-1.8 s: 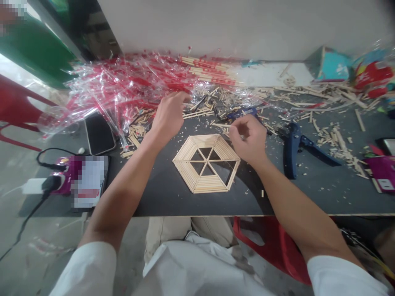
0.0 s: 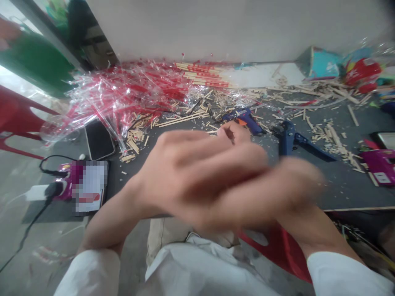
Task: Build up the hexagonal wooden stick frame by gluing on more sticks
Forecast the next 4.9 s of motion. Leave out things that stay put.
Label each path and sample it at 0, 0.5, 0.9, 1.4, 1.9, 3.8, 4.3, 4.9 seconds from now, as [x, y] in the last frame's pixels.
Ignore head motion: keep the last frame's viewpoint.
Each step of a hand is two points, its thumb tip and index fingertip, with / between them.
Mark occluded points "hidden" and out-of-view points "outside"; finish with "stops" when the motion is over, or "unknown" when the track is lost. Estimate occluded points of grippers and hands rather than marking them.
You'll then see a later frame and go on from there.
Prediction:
short wooden stick: hidden [209, 135] [206, 137] [205, 145] [203, 148] [207, 147] stops
left hand: [210, 187]/[224, 178] [200, 130]/[193, 136] [197, 125]/[197, 131] [201, 126]/[194, 131] [198, 124]/[199, 126] [200, 149]/[197, 153] stops

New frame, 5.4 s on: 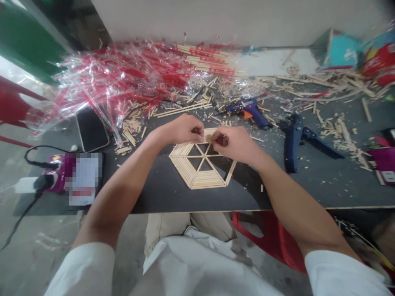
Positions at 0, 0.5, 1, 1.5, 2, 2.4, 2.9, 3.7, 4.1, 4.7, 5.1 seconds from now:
left hand: [200, 140]/[199, 142] [202, 144]/[199, 142] [201, 145]/[199, 144] [201, 145]/[200, 144] [200, 144]/[198, 144] [200, 139]/[198, 142] [199, 138]/[198, 139] [194, 147]/[203, 144] stops
right hand: [216, 146]/[216, 145] [215, 146]/[215, 145] [215, 146]/[214, 146] [212, 143]/[213, 144] [212, 144]/[213, 145] [210, 144]/[214, 144] [207, 144]/[216, 140] [210, 145]/[212, 139] [211, 146]/[209, 143] stops

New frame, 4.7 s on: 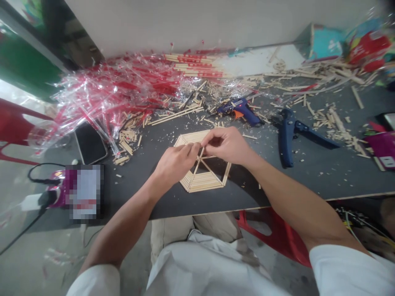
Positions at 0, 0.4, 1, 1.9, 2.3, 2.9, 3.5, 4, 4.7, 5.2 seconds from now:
dark blue cutting pliers: [291, 127] [291, 127] [291, 127] [291, 127] [292, 132] [308, 129] [223, 154] [219, 157] [215, 157] [214, 157]
left hand: [188, 151]/[195, 151] [189, 150]/[198, 149] [188, 149]/[199, 144] [195, 143]/[196, 139] [197, 144]/[198, 141] [196, 144]/[198, 141] [199, 148]/[203, 143] [202, 148]/[203, 146] stops
right hand: [206, 149]/[201, 148] [206, 149]/[203, 146] [202, 149]/[205, 145] [269, 126]/[277, 116] [283, 142]/[304, 133] [299, 146]/[303, 151] [220, 169]/[224, 172] [217, 170]/[219, 172] [216, 171]/[215, 170] [215, 171]/[213, 170]

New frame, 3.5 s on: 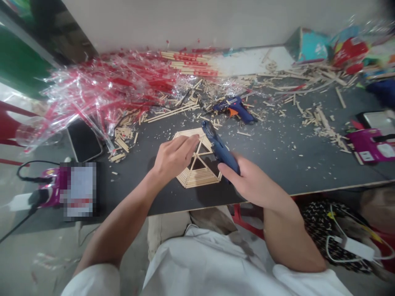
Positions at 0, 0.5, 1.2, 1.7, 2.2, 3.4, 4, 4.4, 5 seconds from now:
dark blue cutting pliers: [219, 148] [215, 151] [212, 151] [211, 151] [209, 148] [274, 134] stops
left hand: [196, 144]/[200, 139] [199, 144]/[200, 142] [199, 145]/[199, 144] [199, 144]/[198, 144] [197, 143]/[198, 143] [196, 142]/[194, 145] [196, 142]/[193, 145] [195, 147]/[190, 142] [196, 143]/[192, 146]
right hand: [216, 163]/[220, 167] [213, 165]/[215, 167] [212, 166]/[212, 166] [211, 166]/[209, 165] [209, 159]/[213, 167] [266, 142]/[287, 135] [197, 141]/[196, 143] stops

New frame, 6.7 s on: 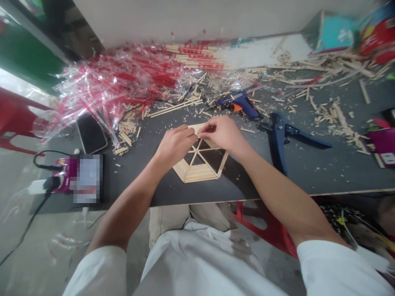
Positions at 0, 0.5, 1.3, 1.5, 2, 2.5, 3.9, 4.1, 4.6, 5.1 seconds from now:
blue hot glue gun: [240, 101] [238, 103] [242, 93] [243, 95] [255, 88] hidden [221, 106] [222, 105] [225, 104] [221, 107]
short wooden stick: [198, 136] [192, 130] [183, 120] [183, 121] [185, 122] [185, 123] [186, 126] [186, 125] [177, 117] [178, 119]
left hand: [197, 138]/[192, 145] [197, 138]/[194, 139] [182, 122]/[181, 122] [183, 123]/[184, 120] [186, 126]/[185, 124] [186, 126]/[187, 125] [188, 128]/[182, 119] [187, 127]/[181, 118] [178, 116]/[173, 114] [179, 117]/[174, 119]
right hand: [199, 136]/[200, 136] [228, 107]/[232, 99] [228, 106]/[238, 103] [226, 105]/[238, 101] [237, 100]/[244, 100] unknown

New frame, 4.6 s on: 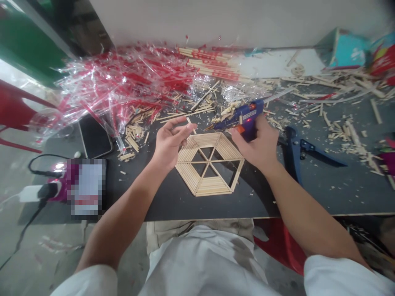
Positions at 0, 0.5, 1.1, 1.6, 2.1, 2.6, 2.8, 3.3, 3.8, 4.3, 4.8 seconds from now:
blue hot glue gun: [245, 115] [240, 118] [241, 118] [242, 117] [255, 112] [258, 117] stops
short wooden stick: [191, 125] [193, 127] [192, 128] [193, 128] [200, 130] [213, 148] [213, 149] [212, 145] [205, 147] stops
left hand: [194, 125]/[187, 121] [195, 126]/[187, 126] [194, 126]/[187, 127] [196, 126]/[187, 126] [204, 134]/[193, 126] [221, 150]/[206, 143] [222, 157]/[208, 138] [211, 148]/[201, 136] [196, 135]/[194, 133] stops
right hand: [231, 130]/[241, 125] [229, 133]/[239, 132] [230, 131]/[241, 133] [233, 131]/[242, 133] [247, 124]/[261, 117] [211, 150]/[216, 147] [211, 156]/[213, 154] [218, 146]/[218, 148] [207, 146]/[204, 149] stops

